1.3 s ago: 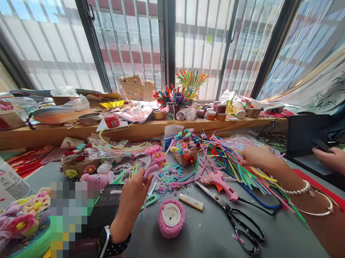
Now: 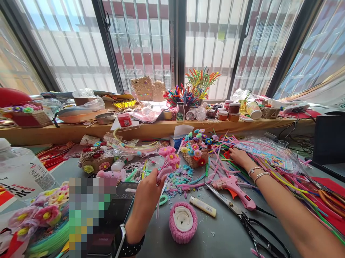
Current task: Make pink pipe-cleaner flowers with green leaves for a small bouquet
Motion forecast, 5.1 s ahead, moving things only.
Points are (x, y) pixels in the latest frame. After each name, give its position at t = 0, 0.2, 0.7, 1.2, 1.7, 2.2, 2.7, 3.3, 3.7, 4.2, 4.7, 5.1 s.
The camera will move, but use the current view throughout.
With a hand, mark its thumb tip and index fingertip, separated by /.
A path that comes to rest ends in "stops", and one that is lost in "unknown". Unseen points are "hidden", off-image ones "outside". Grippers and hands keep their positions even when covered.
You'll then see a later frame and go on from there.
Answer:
bunch of pink pipe-cleaner flowers: (168, 162) (168, 162) (168, 161) (168, 162) (164, 160) (158, 158) (159, 159) (162, 160) (166, 163) (163, 161) (170, 160) (153, 163)
long pale pink pipe cleaner: hidden hidden hidden (240, 139) (260, 125) (299, 199) (185, 246) (179, 245) (182, 245) (178, 237) (192, 237) (207, 235)
left hand: (164, 176)/(160, 181) (164, 177)/(160, 181) (163, 177)/(160, 180) (164, 177)/(161, 181) (162, 175)/(159, 180) (162, 173)/(158, 178) (185, 196)/(164, 196) (188, 198)/(166, 198) (187, 191)/(169, 194) (185, 189)/(167, 193) (177, 174)/(180, 195) (153, 175)/(153, 179)
right hand: (232, 156)/(230, 158) (233, 154)/(232, 155) (240, 143)/(238, 147) (256, 136)/(252, 138) (287, 109)/(284, 111) (262, 116)/(261, 125) (178, 172)/(181, 180) (187, 181)/(184, 184) (189, 177)/(186, 180) (199, 168)/(193, 168) (193, 172)/(191, 179) (195, 169)/(194, 177)

